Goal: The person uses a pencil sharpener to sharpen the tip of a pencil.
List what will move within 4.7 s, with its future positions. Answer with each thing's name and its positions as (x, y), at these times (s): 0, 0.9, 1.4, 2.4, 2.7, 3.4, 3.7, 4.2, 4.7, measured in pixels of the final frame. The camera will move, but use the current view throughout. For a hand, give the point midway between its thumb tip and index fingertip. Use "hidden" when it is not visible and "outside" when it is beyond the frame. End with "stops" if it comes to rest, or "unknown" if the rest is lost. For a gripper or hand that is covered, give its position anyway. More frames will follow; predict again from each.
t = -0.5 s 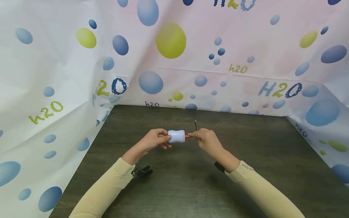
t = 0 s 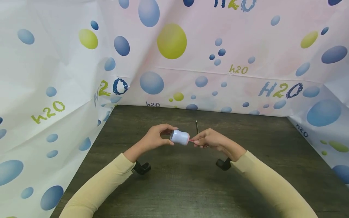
red pencil: (197, 143) (197, 136) (196, 141) (197, 133) stops
right hand: (193, 141) (195, 136) (192, 140) (197, 132) (195, 135) (194, 134) (196, 134) (196, 139) (193, 136)

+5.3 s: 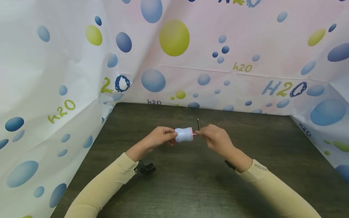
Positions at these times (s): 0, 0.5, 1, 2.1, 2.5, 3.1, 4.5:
left hand: (179, 134) (177, 138) (177, 130) (179, 134) (176, 123) (177, 136) (176, 125)

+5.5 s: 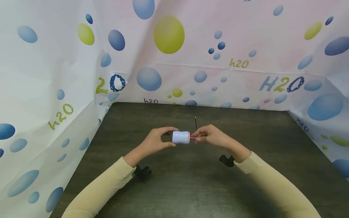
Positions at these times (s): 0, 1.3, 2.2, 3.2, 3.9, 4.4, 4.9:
pale blue and pink pencil sharpener: (181, 137) (183, 136) (182, 129) (183, 133) (182, 133) (184, 136) (185, 135)
red pencil: (198, 139) (201, 136) (200, 128) (202, 134) (201, 131) (202, 137) (202, 138)
left hand: (176, 139) (178, 139) (174, 129) (179, 134) (177, 135) (177, 138) (179, 136)
right hand: (193, 139) (195, 137) (197, 129) (196, 135) (196, 133) (195, 139) (196, 137)

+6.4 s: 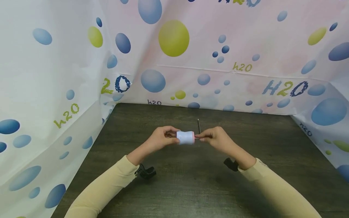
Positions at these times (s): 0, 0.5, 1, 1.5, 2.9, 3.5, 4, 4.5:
pale blue and pink pencil sharpener: (185, 137) (185, 133) (193, 126) (185, 136) (187, 135) (189, 138) (190, 133) (187, 136)
red pencil: (203, 137) (202, 136) (210, 128) (203, 134) (204, 133) (206, 139) (207, 137) (204, 135)
left hand: (180, 137) (182, 132) (175, 124) (181, 136) (181, 135) (182, 139) (184, 134) (181, 137)
right hand: (198, 140) (197, 136) (206, 129) (201, 135) (201, 134) (200, 139) (201, 136) (200, 135)

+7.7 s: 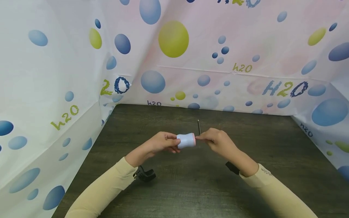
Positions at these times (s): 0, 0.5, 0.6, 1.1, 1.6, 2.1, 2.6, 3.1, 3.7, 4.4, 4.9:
pale blue and pink pencil sharpener: (186, 140) (186, 141) (186, 141) (186, 142) (187, 142) (186, 142) (170, 134) (170, 130) (167, 129) stops
red pencil: (203, 139) (204, 141) (204, 141) (204, 143) (204, 143) (205, 144) (215, 140) (217, 134) (217, 129) (216, 128) (206, 126)
left hand: (181, 141) (180, 142) (180, 142) (181, 143) (181, 143) (180, 143) (166, 136) (164, 132) (161, 131) stops
right hand: (200, 140) (200, 142) (200, 143) (200, 143) (200, 143) (201, 144) (214, 141) (218, 136) (218, 131) (215, 129) (205, 126)

